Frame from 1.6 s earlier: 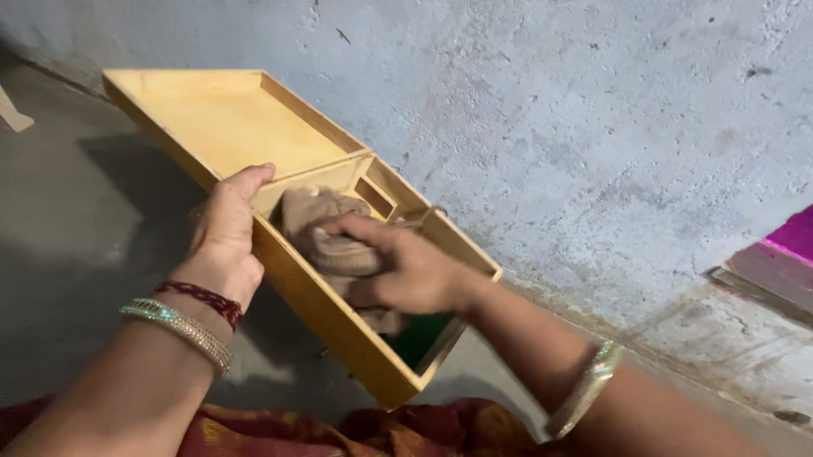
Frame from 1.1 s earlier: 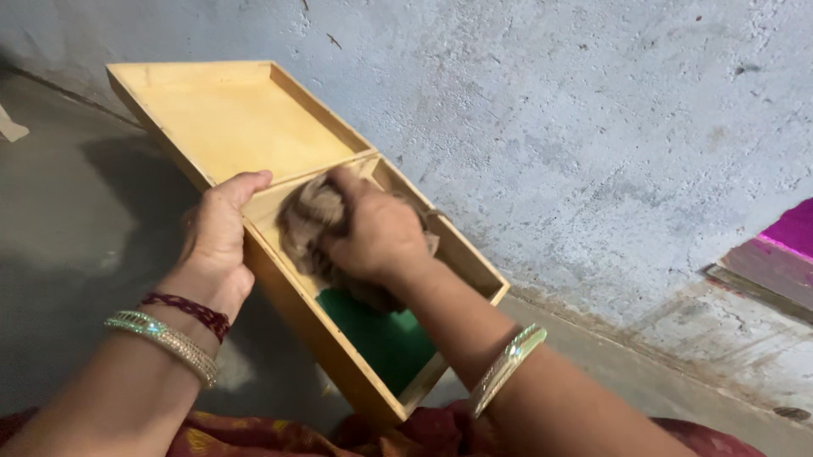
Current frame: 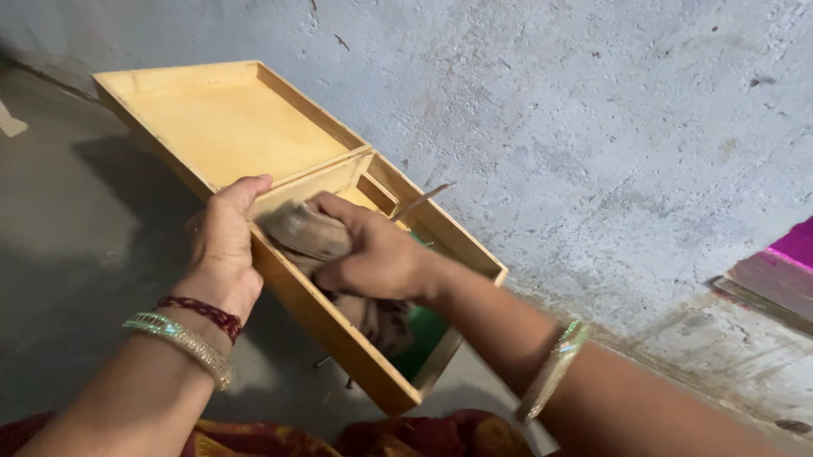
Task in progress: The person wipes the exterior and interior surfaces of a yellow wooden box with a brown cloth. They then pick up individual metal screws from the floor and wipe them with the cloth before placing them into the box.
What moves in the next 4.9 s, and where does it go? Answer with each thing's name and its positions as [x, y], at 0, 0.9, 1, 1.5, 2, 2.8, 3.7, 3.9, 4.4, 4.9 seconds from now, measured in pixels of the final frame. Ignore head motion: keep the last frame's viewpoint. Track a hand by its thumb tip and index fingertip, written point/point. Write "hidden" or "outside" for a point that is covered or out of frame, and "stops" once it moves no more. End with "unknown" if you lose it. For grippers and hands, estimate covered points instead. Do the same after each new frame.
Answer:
yellow wooden box with hinged lid: [309, 203] [387, 218] [377, 221] [308, 199] [239, 184] [249, 213] stops
brown cloth: [333, 267] [495, 268] [490, 264] [462, 245] [450, 241] [440, 264] [475, 263] [472, 278] [462, 298] [457, 303]
left hand: [263, 174]/[263, 177] [339, 196]/[343, 195] [332, 195]/[335, 196] [248, 163]/[248, 169] [203, 148]/[180, 172] [203, 185]/[182, 221] [333, 299]/[346, 298] [311, 307]/[333, 306] [359, 316]/[368, 321] [349, 320]/[350, 326]
right hand: [321, 285]/[296, 218] [478, 237]/[475, 198] [480, 230]/[481, 192] [452, 217]/[468, 189] [443, 212]/[461, 187] [438, 240]/[442, 216] [476, 244]/[480, 212] [474, 257]/[478, 226] [456, 285]/[460, 250] [448, 294]/[449, 257]

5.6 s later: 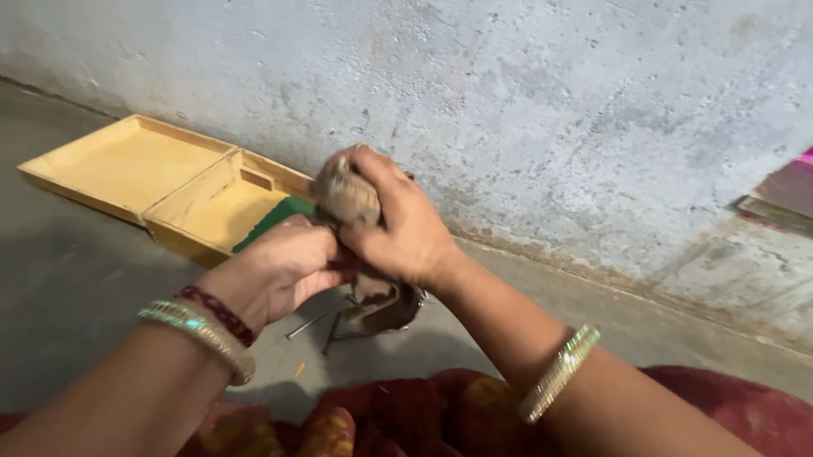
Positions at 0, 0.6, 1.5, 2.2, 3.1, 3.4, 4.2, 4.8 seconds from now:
brown cloth: [362, 241] [370, 219] [366, 205] [347, 239] [367, 219] [349, 231] [374, 238] [364, 238]
left hand: [343, 246]/[356, 230] [340, 221]/[361, 218] [322, 203]/[336, 211] [325, 209]/[341, 219] [294, 159]/[348, 178] [315, 185]/[348, 190] [317, 202]/[329, 198] [320, 204]/[327, 204]
right hand: [349, 228]/[343, 159] [373, 174]/[387, 145] [378, 228]/[381, 146] [353, 265]/[331, 201] [372, 224]/[370, 161] [355, 245]/[338, 185] [371, 218]/[370, 176] [353, 219]/[353, 182]

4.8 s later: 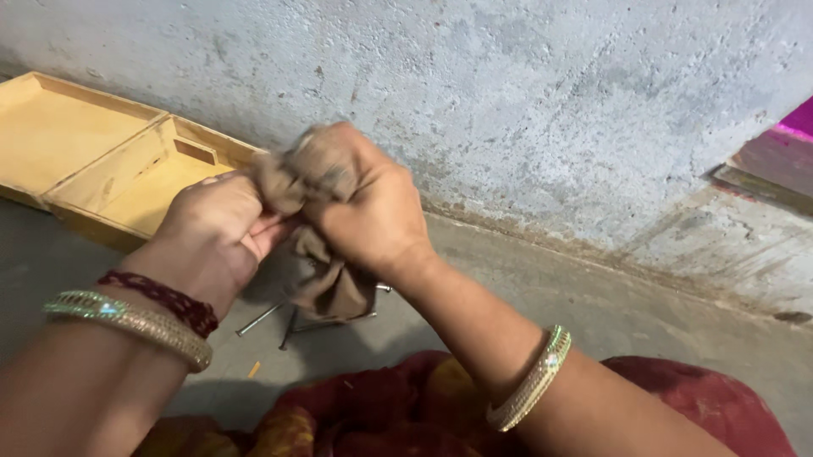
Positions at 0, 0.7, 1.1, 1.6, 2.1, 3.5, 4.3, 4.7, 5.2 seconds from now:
brown cloth: [318, 218] [337, 208] [334, 235] [305, 254] [298, 268] [326, 250] [327, 233] [364, 201] [322, 247]
coarse-threaded silver screw: hidden [273, 196] hidden hidden hidden hidden hidden [276, 219] hidden
left hand: [267, 178]/[275, 178] [261, 165]/[299, 170] [257, 141]/[322, 172] [236, 133]/[306, 167] [263, 160]/[298, 174] [281, 158]/[338, 174] [259, 147]/[321, 183] [228, 157]/[270, 184] [265, 156]/[301, 167]
right hand: [304, 197]/[301, 151] [342, 192]/[337, 147] [338, 207]/[334, 151] [296, 230]/[291, 180] [256, 240]/[273, 188] [316, 210]/[324, 176] [320, 206]/[334, 168] [349, 162]/[344, 119] [294, 228]/[285, 171]

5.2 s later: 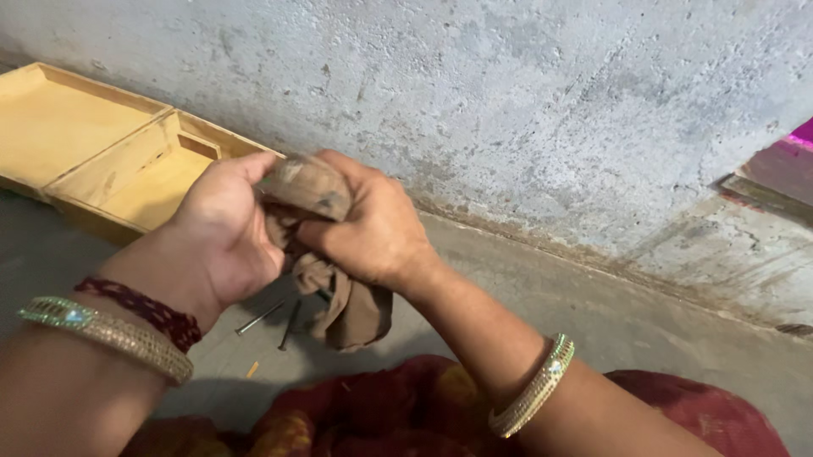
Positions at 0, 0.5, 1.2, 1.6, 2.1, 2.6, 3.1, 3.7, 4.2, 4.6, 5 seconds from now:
brown cloth: [324, 248] [329, 257] [313, 231] [337, 241] [347, 237] [356, 238] [338, 247] [354, 249] [350, 248] [346, 250] [358, 229]
coarse-threaded silver screw: hidden hidden hidden [261, 176] [275, 173] [276, 181] [280, 181] [291, 169] [307, 160] [311, 171] [256, 172]
left hand: [269, 153]/[304, 165] [287, 172]/[325, 181] [260, 191]/[272, 170] [275, 195]/[282, 175] [282, 187]/[286, 163] [287, 178]/[280, 151] [300, 178]/[297, 178] [312, 170]/[334, 172] [317, 171]/[322, 160] [329, 171]/[309, 187] [258, 161]/[266, 155]
right hand: [295, 228]/[289, 170] [311, 249]/[289, 201] [290, 237]/[289, 157] [308, 199]/[317, 151] [327, 195]/[323, 175] [363, 198]/[348, 193] [317, 195]/[325, 160] [342, 185]/[322, 196] [332, 191]/[324, 182] [337, 189]/[335, 192] [344, 183]/[345, 155]

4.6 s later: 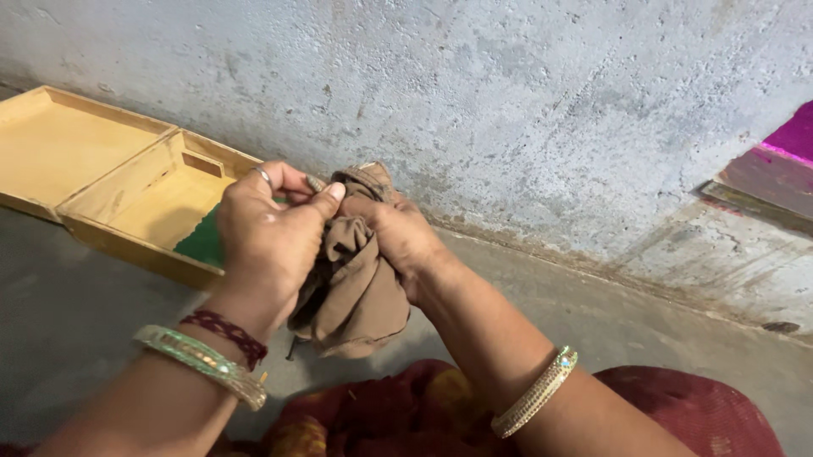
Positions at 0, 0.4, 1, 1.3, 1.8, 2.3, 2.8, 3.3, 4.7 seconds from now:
brown cloth: [352, 261] [363, 241] [320, 254] [357, 244] [351, 245] [363, 241] [346, 255] [341, 262] [336, 258]
coarse-threaded silver screw: [319, 187] [266, 189] hidden hidden hidden [334, 207] hidden hidden hidden
left hand: [336, 187]/[317, 202] [268, 179]/[275, 173] [275, 216]/[287, 174] [334, 225]/[341, 198] [313, 222]/[333, 204] [325, 227]/[335, 194] [311, 227]/[322, 194] [304, 214]/[312, 182] [307, 240]/[332, 217]
right hand: [343, 203]/[340, 206] [351, 198]/[350, 171] [304, 213]/[308, 165] [340, 195]/[348, 164] [328, 198]/[330, 162] [355, 195]/[356, 167] [337, 205]/[330, 176] [326, 219]/[336, 186] [323, 228]/[326, 176]

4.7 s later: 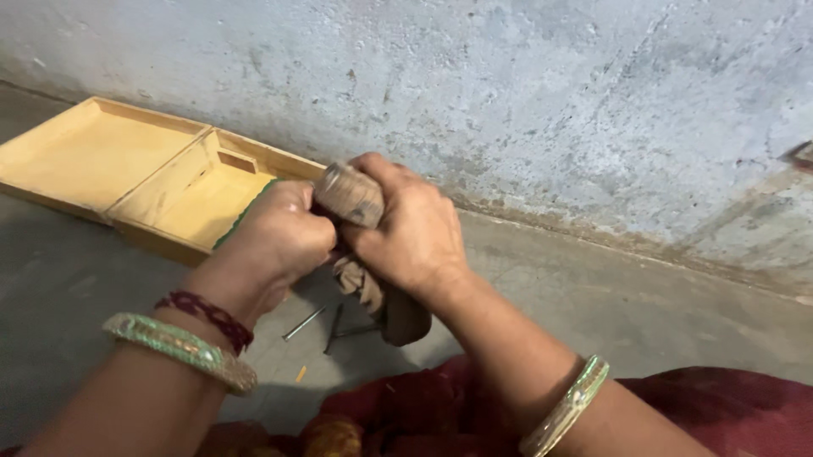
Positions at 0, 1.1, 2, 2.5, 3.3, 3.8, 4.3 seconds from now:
brown cloth: [362, 251] [361, 263] [373, 173] [371, 196] [353, 191] [358, 193] [369, 197]
coarse-threaded silver screw: hidden [305, 172] [286, 216] [240, 234] hidden hidden hidden
left hand: [335, 233]/[360, 208] [299, 204]/[314, 162] [264, 223]/[285, 220] [232, 220]/[237, 228] [183, 230]/[184, 233] [188, 229]/[191, 227] [179, 221]/[187, 218]
right hand: [347, 221]/[347, 165] [334, 230]/[334, 182] [341, 137]/[345, 108] [332, 166]/[343, 132] [313, 160]/[323, 136] [315, 160]/[327, 137] [330, 165]/[337, 138]

